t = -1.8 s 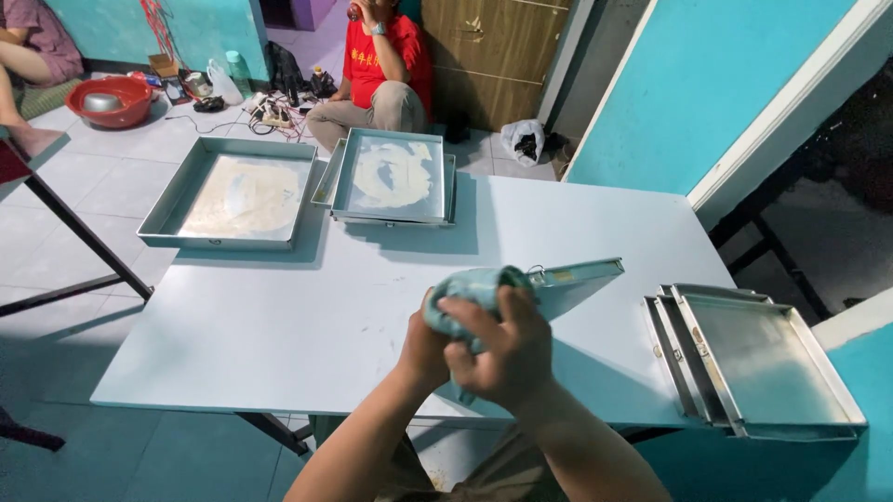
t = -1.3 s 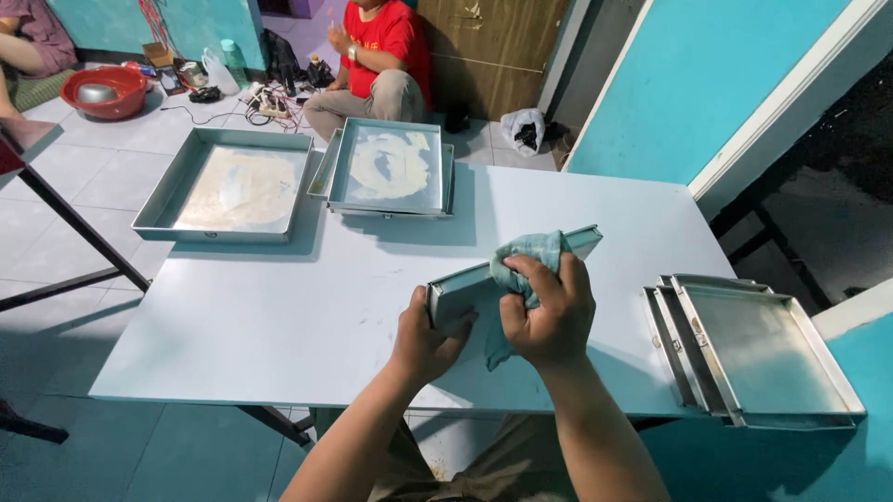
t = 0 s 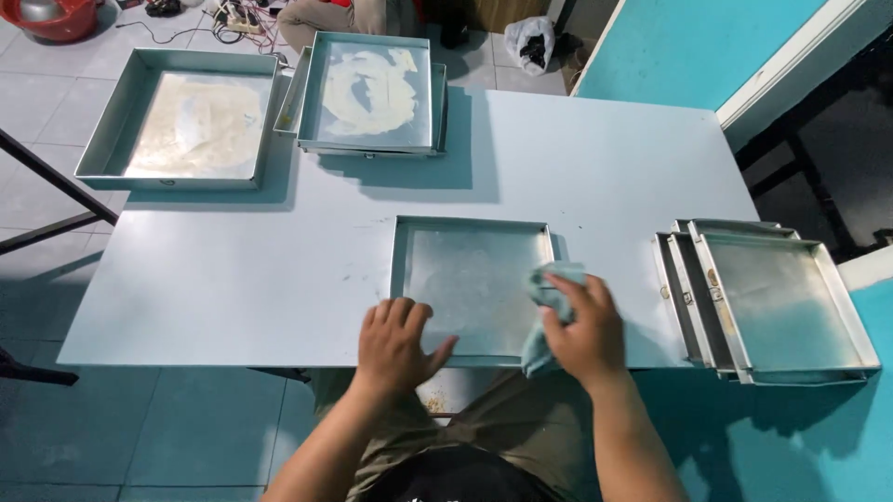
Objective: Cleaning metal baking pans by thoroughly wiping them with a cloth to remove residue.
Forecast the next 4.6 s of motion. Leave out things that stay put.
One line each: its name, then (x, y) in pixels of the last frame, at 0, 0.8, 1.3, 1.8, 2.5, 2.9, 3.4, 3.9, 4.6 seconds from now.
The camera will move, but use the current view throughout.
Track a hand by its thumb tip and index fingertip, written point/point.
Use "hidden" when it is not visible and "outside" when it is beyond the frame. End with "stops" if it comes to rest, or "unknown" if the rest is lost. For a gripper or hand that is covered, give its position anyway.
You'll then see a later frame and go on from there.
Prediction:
teal cleaning cloth: (550, 310) (522, 276) (448, 293) (574, 292) stops
shiny shallow metal baking pan: (472, 290) (472, 285) (471, 273) (465, 276) (499, 259) (583, 266) (858, 249) (827, 282) (803, 295)
left hand: (453, 341)/(426, 318) (438, 361)/(416, 355) (423, 353)/(407, 330) (423, 347)/(412, 345) (461, 353)/(445, 355) (473, 355)/(454, 327) (446, 330)/(434, 295) (446, 329)/(434, 306) (447, 327)/(434, 311)
right hand: (548, 310)/(548, 278) (467, 247)/(482, 237) (437, 324)/(401, 321) (578, 303)/(558, 284) (559, 330)/(577, 311) (612, 352)/(612, 341) (775, 336)/(766, 322) (763, 329)/(763, 313) (762, 335)/(770, 319)

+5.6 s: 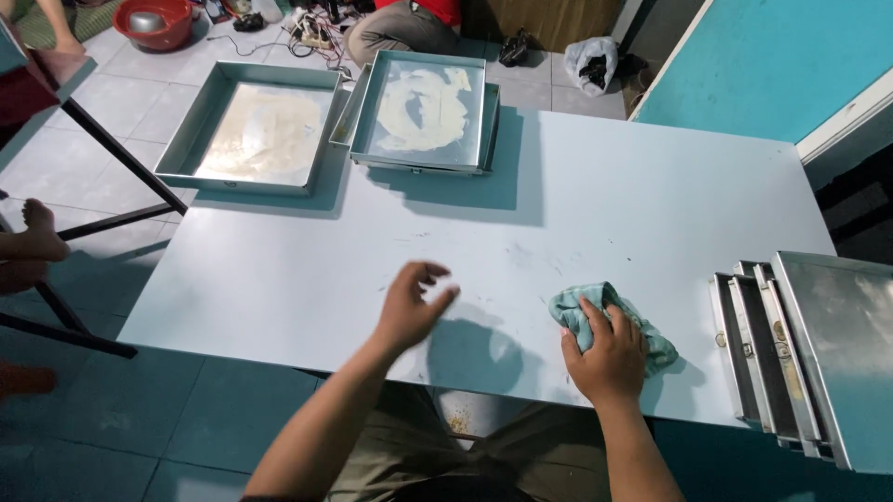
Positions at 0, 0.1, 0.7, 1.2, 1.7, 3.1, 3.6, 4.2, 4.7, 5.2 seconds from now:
teal cleaning cloth: (606, 323) (606, 323) (606, 323) (606, 323) (606, 323) (623, 331) (584, 333) (573, 300) (561, 326) (579, 359)
shallow metal baking pan with ring of residue: (421, 109) (421, 109) (421, 109) (422, 113) (449, 114) (490, 299) (483, 300) (476, 298) stops
left hand: (455, 293)/(445, 274) (448, 253)/(435, 242) (423, 160)/(430, 193) (426, 164)/(427, 178) (408, 188)/(416, 195) (456, 362)/(430, 304) (460, 374)/(458, 363) (470, 371)/(450, 369) stops
right hand: (567, 333)/(583, 301) (568, 332)/(583, 302) (569, 335)/(583, 306) (569, 334)/(582, 307) (568, 333)/(583, 305) (609, 329)/(625, 328) (586, 342)/(579, 316) (558, 277)/(547, 270) (553, 317)/(545, 307) (559, 338)/(557, 335)

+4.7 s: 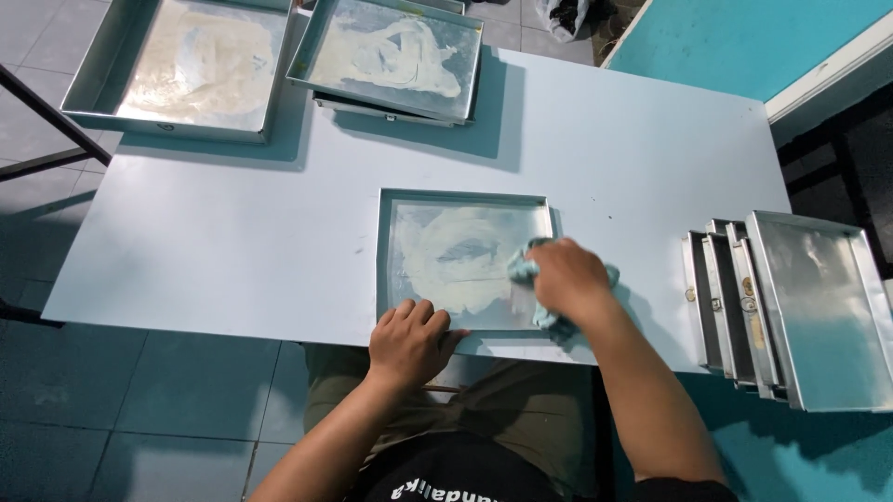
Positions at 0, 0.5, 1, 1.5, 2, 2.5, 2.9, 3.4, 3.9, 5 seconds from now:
teal cleaning cloth: (547, 284) (564, 317) (551, 252) (561, 315) (572, 330) (557, 245) (566, 293) (570, 349) (556, 255) (566, 343)
right hand: (545, 278)/(536, 267) (550, 298)/(547, 295) (543, 219)/(530, 209) (551, 288)/(537, 279) (555, 303)/(541, 297) (546, 226)/(527, 221) (556, 268)/(530, 268) (558, 325)/(536, 318) (541, 225)/(526, 219) (550, 315)/(528, 320)

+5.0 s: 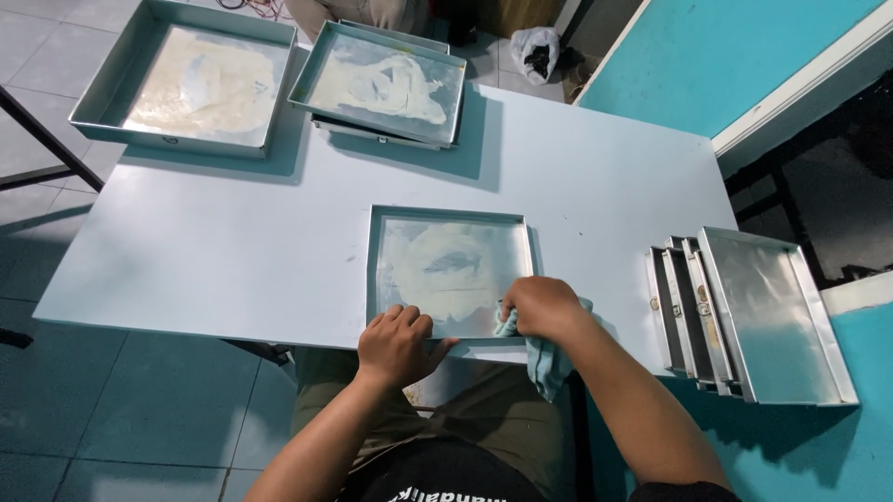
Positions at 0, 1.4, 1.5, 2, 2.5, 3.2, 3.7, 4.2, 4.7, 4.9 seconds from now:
teal cleaning cloth: (543, 346) (535, 350) (531, 342) (528, 269) (523, 275) (530, 342) (513, 271) (507, 282) (514, 334) (519, 325)
right hand: (528, 319)/(507, 324) (517, 325)/(498, 328) (515, 317)/(499, 320) (512, 231)/(495, 228) (505, 241)/(490, 234) (512, 321)/(491, 319) (502, 233)/(490, 225) (505, 255)/(491, 251) (511, 324)/(493, 325) (507, 305)/(492, 311)

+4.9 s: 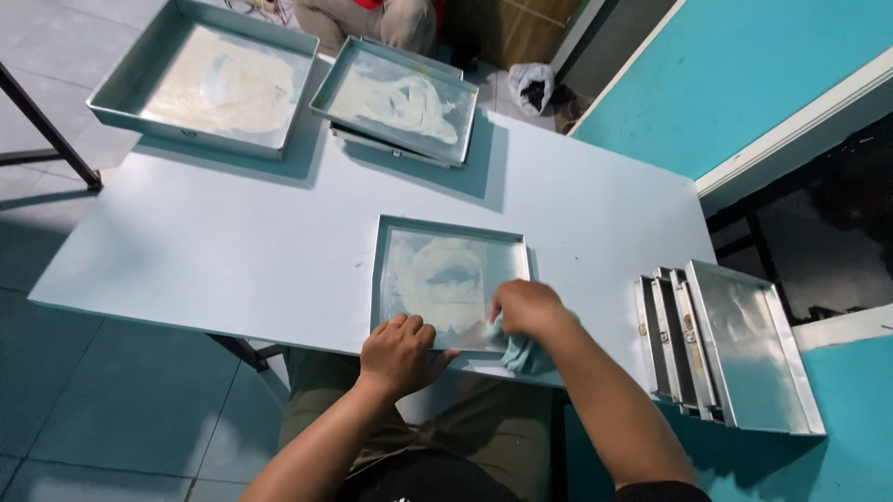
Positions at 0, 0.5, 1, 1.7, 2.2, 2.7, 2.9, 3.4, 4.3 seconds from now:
teal cleaning cloth: (519, 342) (522, 284) (521, 312) (528, 340) (527, 285) (531, 324) (532, 355) (529, 306) (525, 335)
right hand: (509, 321)/(493, 327) (516, 249)/(502, 243) (516, 287)/(500, 283) (521, 306)/(498, 312) (531, 249)/(499, 242) (527, 307)/(500, 306) (530, 336)/(504, 340) (526, 278)/(511, 271) (519, 325)/(492, 322)

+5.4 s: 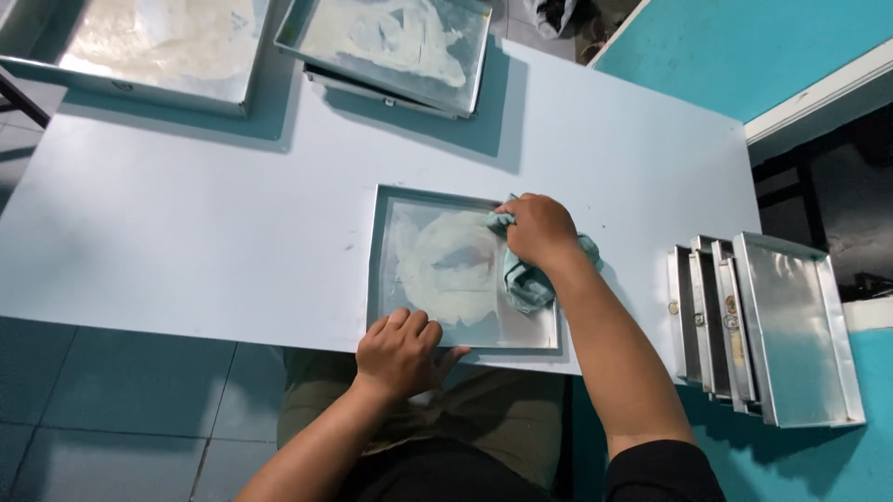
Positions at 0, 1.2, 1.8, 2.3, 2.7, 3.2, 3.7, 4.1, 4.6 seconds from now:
teal cleaning cloth: (533, 271) (534, 277) (535, 315) (533, 341) (531, 286) (532, 289) (540, 350) (543, 281) (543, 285)
right hand: (515, 228)/(503, 216) (538, 237)/(499, 223) (529, 287)/(496, 285) (526, 331)/(497, 330) (538, 243)/(503, 233) (529, 254)/(503, 253) (529, 335)/(503, 337) (544, 244)/(523, 225) (547, 255)/(528, 243)

